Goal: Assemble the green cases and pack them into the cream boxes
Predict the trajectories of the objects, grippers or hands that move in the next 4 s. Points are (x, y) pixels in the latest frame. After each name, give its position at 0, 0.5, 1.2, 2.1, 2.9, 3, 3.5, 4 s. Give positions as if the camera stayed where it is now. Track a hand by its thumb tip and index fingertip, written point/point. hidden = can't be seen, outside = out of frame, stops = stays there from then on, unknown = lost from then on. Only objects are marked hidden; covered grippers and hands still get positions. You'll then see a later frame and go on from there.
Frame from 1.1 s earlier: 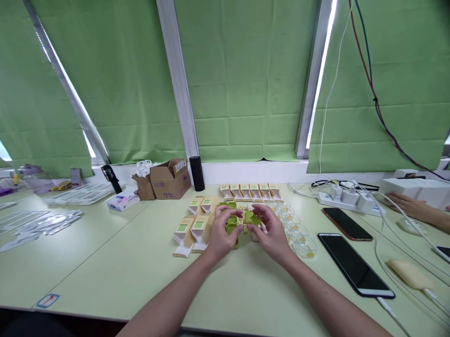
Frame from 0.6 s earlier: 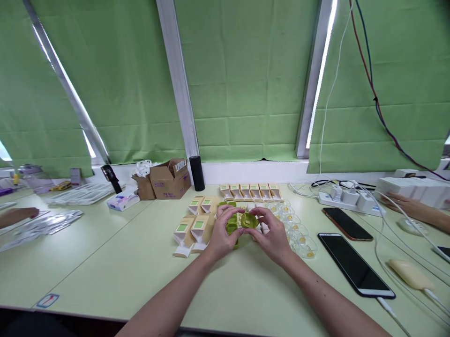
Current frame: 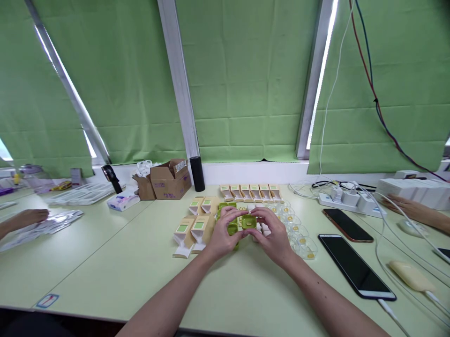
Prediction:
left hand: (251, 231)/(249, 214) (246, 230)/(248, 216) (246, 232)/(251, 218) (246, 230)/(251, 216) (242, 229)/(248, 214) (242, 229)/(248, 214) (242, 228)/(247, 214) (239, 225)/(244, 212)
right hand: (248, 227)/(250, 217) (255, 225)/(247, 222) (256, 225)/(248, 226) stops

